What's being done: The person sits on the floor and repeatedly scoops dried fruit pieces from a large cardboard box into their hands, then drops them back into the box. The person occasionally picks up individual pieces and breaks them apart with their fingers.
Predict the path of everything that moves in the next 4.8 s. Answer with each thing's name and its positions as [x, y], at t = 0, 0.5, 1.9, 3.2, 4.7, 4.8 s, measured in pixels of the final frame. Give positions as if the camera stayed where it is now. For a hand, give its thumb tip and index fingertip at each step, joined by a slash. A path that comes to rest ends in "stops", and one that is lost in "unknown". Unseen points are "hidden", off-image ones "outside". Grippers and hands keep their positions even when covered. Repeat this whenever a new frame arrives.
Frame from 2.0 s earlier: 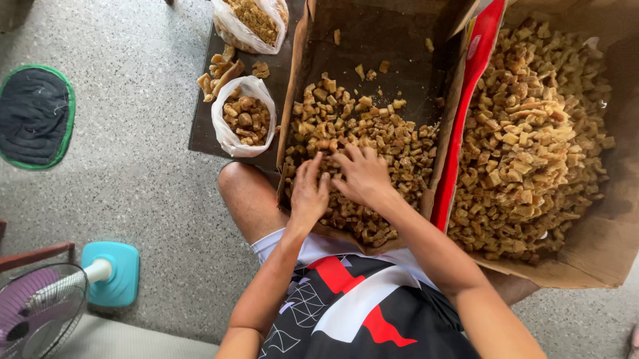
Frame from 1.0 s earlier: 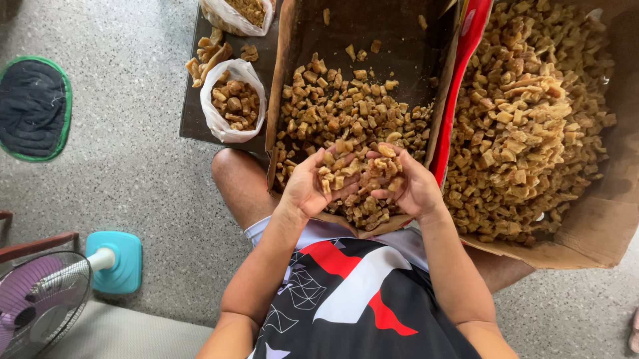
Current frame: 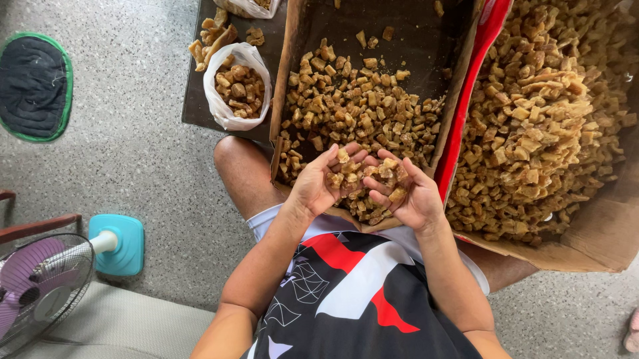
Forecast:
handful of dried fruit pieces: [365, 176] [365, 174] [378, 182] hidden hidden hidden
left hand: [332, 146]/[356, 145] [333, 144]/[362, 145] [369, 181]/[373, 170] [356, 196]/[347, 152] [333, 144]/[351, 142] [333, 145]/[350, 141]
right hand: [408, 159]/[381, 152] [410, 158]/[384, 151] [385, 168]/[376, 173] [560, 143]/[576, 135] [411, 144]/[390, 135] [414, 145]/[389, 138]

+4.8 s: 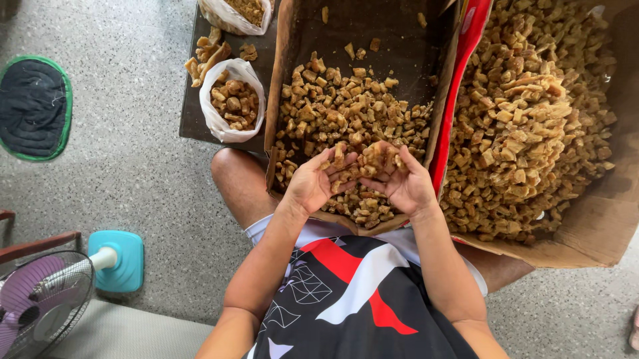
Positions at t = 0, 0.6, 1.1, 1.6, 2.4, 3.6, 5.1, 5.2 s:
handful of dried fruit pieces: [362, 164] [368, 172] [372, 170] [366, 170] [386, 169] hidden hidden hidden
left hand: [326, 150]/[342, 145] [342, 153]/[353, 150] [340, 156]/[353, 152] [336, 154]/[354, 145] [347, 157]/[359, 143] [336, 130]/[326, 106] [333, 151]/[351, 144] [326, 144]/[354, 143]
right hand: [405, 147]/[380, 142] [400, 155]/[380, 152] [404, 153]/[381, 147] [404, 152]/[384, 143] [411, 155]/[390, 151] [352, 158]/[373, 100] [404, 155]/[376, 153] [401, 156]/[377, 151]

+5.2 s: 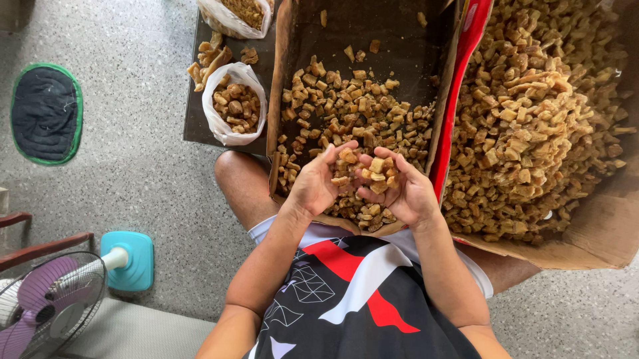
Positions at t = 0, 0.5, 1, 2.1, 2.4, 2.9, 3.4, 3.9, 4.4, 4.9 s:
handful of dried fruit pieces: [366, 172] [366, 168] [367, 167] [370, 175] [363, 177] [363, 182] [367, 170] [386, 172] [369, 182] [364, 184]
left hand: [327, 145]/[355, 143] [327, 146]/[350, 142] [328, 145]/[351, 140] [371, 169]/[370, 174] [367, 170]/[365, 177] [347, 147]/[370, 150] [322, 147]/[357, 136] [371, 181]/[375, 161] [364, 179]/[366, 180] [355, 166]/[366, 166]
right hand: [402, 156]/[378, 151] [409, 154]/[384, 141] [406, 161]/[389, 144] [396, 165]/[382, 162] [379, 167]/[372, 164] [393, 153]/[380, 161] [414, 158]/[395, 158] [414, 155]/[400, 152] [381, 177]/[374, 166] [392, 170]/[388, 165]

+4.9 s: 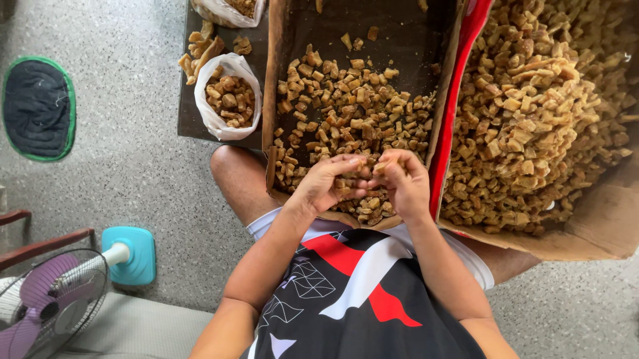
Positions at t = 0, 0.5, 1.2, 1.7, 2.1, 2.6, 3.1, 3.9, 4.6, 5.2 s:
handful of dried fruit pieces: [363, 177] [370, 167] [382, 176] [368, 173] [380, 172] [494, 147] hidden hidden hidden hidden
handful of dried fruit pieces: hidden hidden hidden hidden hidden hidden hidden [342, 159] [364, 174] [368, 172]
left hand: [354, 159]/[365, 159] [331, 154]/[359, 128] [362, 171]/[370, 158] [361, 162]/[361, 171] [364, 178]/[379, 165] [298, 147]/[311, 122] [333, 170]/[319, 139] [340, 171]/[331, 147] [326, 152]/[341, 147] [337, 163]/[346, 137]
right hand: [392, 163]/[388, 158] [419, 163]/[404, 164] [376, 177]/[380, 163] [377, 171]/[376, 159] [391, 154]/[376, 151] [517, 134]/[505, 132] [545, 108]/[560, 80] [342, 189]/[343, 149] [399, 156]/[378, 151] [403, 160]/[384, 153]

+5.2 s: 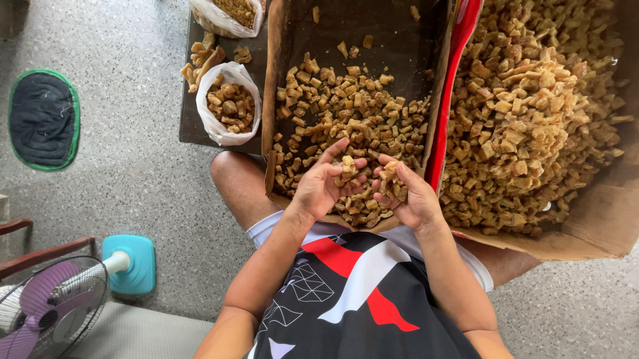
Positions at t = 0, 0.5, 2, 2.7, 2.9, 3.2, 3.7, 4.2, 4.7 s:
handful of dried fruit pieces: [367, 177] [375, 181] [364, 184] [384, 183] [500, 153] hidden hidden hidden hidden
left hand: [337, 168]/[345, 143] [350, 172]/[356, 156] [363, 176]/[368, 173] [374, 196]/[384, 184] [346, 163]/[348, 154] [345, 216]/[340, 164] [342, 145]/[328, 124] [330, 144]/[338, 144] [324, 149]/[350, 150]
right hand: [402, 164]/[383, 158] [401, 166]/[384, 163] [367, 184]/[371, 169] [399, 163]/[383, 159] [530, 144]/[519, 138] [550, 124]/[583, 103] [349, 168]/[354, 119] [381, 145]/[370, 140] [402, 158]/[385, 152]

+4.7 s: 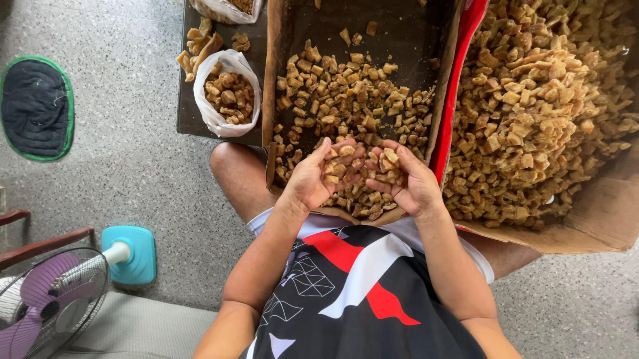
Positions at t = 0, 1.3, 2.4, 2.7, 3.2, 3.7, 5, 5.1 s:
handful of dried fruit pieces: hidden hidden hidden hidden hidden [347, 165] [362, 161] [363, 158]
left hand: [325, 140]/[352, 142] [324, 138]/[359, 141] [337, 163]/[336, 148] [345, 216]/[337, 159] [342, 140]/[342, 129] [340, 158]/[331, 137] [333, 145]/[353, 138] [334, 143]/[354, 138]
right hand: [405, 150]/[387, 144] [410, 152]/[388, 146] [538, 109]/[563, 80] [429, 168]/[444, 138] [345, 163]/[352, 132] [343, 183]/[349, 142] [394, 143]/[376, 140] [399, 141]/[380, 138]

